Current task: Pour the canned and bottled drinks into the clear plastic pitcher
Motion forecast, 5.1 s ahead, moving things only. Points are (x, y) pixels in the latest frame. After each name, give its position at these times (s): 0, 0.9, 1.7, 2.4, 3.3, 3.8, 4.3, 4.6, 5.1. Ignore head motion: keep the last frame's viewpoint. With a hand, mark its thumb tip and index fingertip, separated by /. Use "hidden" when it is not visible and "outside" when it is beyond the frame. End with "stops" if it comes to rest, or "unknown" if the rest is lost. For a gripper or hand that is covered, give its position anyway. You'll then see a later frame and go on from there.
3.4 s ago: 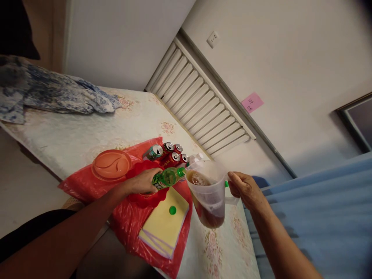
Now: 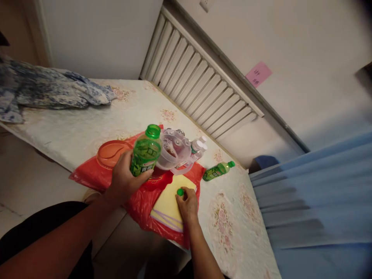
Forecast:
green tea bottle: (145, 153) (193, 188) (195, 188) (195, 189) (195, 189) stops
green bottle cap: (180, 192) (222, 184) (220, 180) (218, 181) (218, 181) (217, 181) (216, 180) (217, 181) (217, 186)
left hand: (150, 168)/(140, 155) (187, 197)/(190, 182) (190, 197)/(192, 184) (188, 197)/(192, 183) (188, 198)/(193, 183) (189, 198)/(192, 184) (188, 198)/(192, 184) (188, 198)/(192, 184) (188, 201)/(194, 184)
right hand: (179, 195)/(181, 188) (220, 188)/(219, 180) (217, 181)/(214, 178) (215, 183)/(211, 178) (215, 182)/(211, 178) (214, 182)/(211, 178) (215, 178)/(214, 177) (216, 182)/(213, 178) (205, 199)/(208, 190)

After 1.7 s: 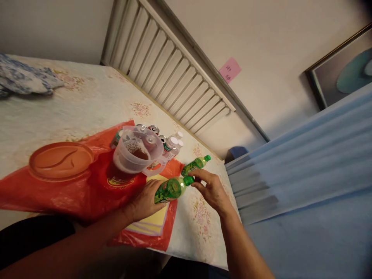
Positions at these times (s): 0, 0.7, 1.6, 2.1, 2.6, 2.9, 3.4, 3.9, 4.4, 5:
green tea bottle: (170, 189) (170, 190) (170, 190) (170, 190) (170, 190) (170, 190) (172, 192) (173, 196) (206, 188) (204, 176)
green bottle cap: (191, 180) (189, 181) (189, 181) (189, 181) (189, 180) (189, 181) (192, 183) (194, 185) (226, 181) (218, 169)
left hand: (164, 199)/(167, 185) (162, 200)/(167, 184) (163, 200)/(168, 184) (163, 201)/(167, 185) (163, 201)/(167, 185) (163, 201)/(167, 185) (163, 204)/(169, 184) (163, 210)/(173, 187) (163, 204)/(169, 193) (164, 199)/(168, 192)
right hand: (190, 181)/(187, 177) (189, 183)/(184, 178) (188, 181)/(184, 178) (187, 182)/(185, 177) (187, 177)/(188, 175) (189, 181)/(187, 176) (180, 200)/(183, 189) (168, 205)/(175, 191) (205, 191)/(208, 186) (203, 176)/(206, 174)

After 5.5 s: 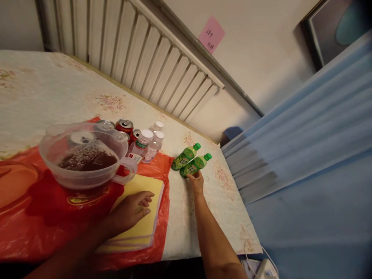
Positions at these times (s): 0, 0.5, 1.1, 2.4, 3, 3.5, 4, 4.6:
green tea bottle: (194, 167) (194, 166) (194, 165) (192, 165) (182, 172) stops
left hand: (148, 208)/(154, 196) (147, 210)/(153, 198) (147, 210)/(152, 199) (146, 210)/(153, 199) (144, 210)/(152, 198) (142, 209)/(149, 197) (142, 210)/(149, 198) (142, 212)/(149, 200)
right hand: (188, 173)/(192, 169) (185, 175)/(189, 173) (185, 175)/(189, 172) (185, 175)/(191, 171) (187, 183)/(191, 180) (185, 188)/(188, 185) (183, 191)/(185, 188) (181, 191)/(184, 186)

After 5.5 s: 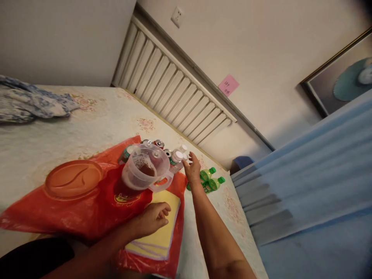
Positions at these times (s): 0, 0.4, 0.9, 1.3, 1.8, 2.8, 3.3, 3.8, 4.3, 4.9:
clear bottle with grapefruit label: (178, 165) (178, 165) (178, 167) (181, 170) (182, 194) (174, 210) (174, 214) (173, 217) (170, 220) (163, 224)
white bottle cap: (185, 157) (186, 158) (186, 158) (192, 162) (202, 183) (193, 192) hidden hidden hidden hidden
left hand: (164, 222)/(169, 214) (165, 222)/(169, 214) (165, 222)/(169, 214) (167, 219)/(170, 210) (168, 216)/(169, 188) (166, 228)/(172, 205) (164, 235)/(171, 207) (161, 240)/(169, 209) (157, 244)/(165, 218) (145, 254)/(158, 221)
right hand: (183, 160)/(188, 152) (182, 158)/(185, 151) (181, 160)/(184, 153) (188, 165)/(190, 158) (197, 185)/(198, 177) (193, 196)/(194, 186) (179, 199)/(179, 201) unknown

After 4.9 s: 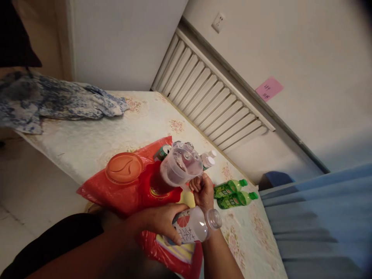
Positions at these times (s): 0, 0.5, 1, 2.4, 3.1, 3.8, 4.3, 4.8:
clear plastic pitcher: (179, 167) (203, 171) (264, 196) (235, 210) stops
clear bottle with grapefruit label: (194, 225) (197, 224) (196, 211) (185, 184) stops
left hand: (178, 250)/(188, 221) (180, 246)/(192, 218) (182, 231)/(194, 205) (175, 199)/(181, 181) stops
right hand: (204, 172)/(200, 187) (249, 175)/(247, 193) (323, 202)/(335, 231) (267, 190)/(277, 211) (261, 186)/(270, 204) stops

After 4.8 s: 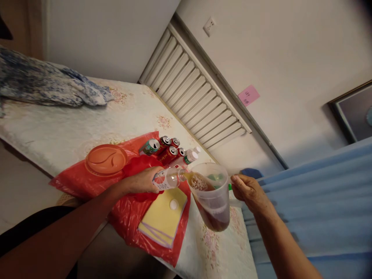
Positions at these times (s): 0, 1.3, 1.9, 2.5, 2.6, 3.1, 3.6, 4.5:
clear plastic pitcher: (210, 195) (209, 196) (205, 195) (190, 177) (187, 176) (163, 165) stops
clear bottle with grapefruit label: (168, 178) (168, 180) (168, 177) (161, 156) (159, 155) (139, 142) (135, 145) (154, 214)
white bottle cap: (173, 205) (173, 205) (173, 205) (173, 205) (173, 205) (173, 205) (173, 205) (184, 214)
left hand: (159, 191)/(165, 176) (159, 192)/(164, 177) (158, 189)/(165, 177) (158, 170)/(156, 153) (157, 168)/(155, 151) (144, 155)/(134, 142) (142, 157)/(131, 145) (159, 232)/(149, 204)
right hand: (230, 175)/(238, 190) (228, 176)/(236, 189) (230, 180)/(235, 197) (223, 176)/(224, 189) (221, 175)/(221, 188) (191, 169)/(189, 181) (192, 177)/(186, 176) (176, 213)/(177, 208)

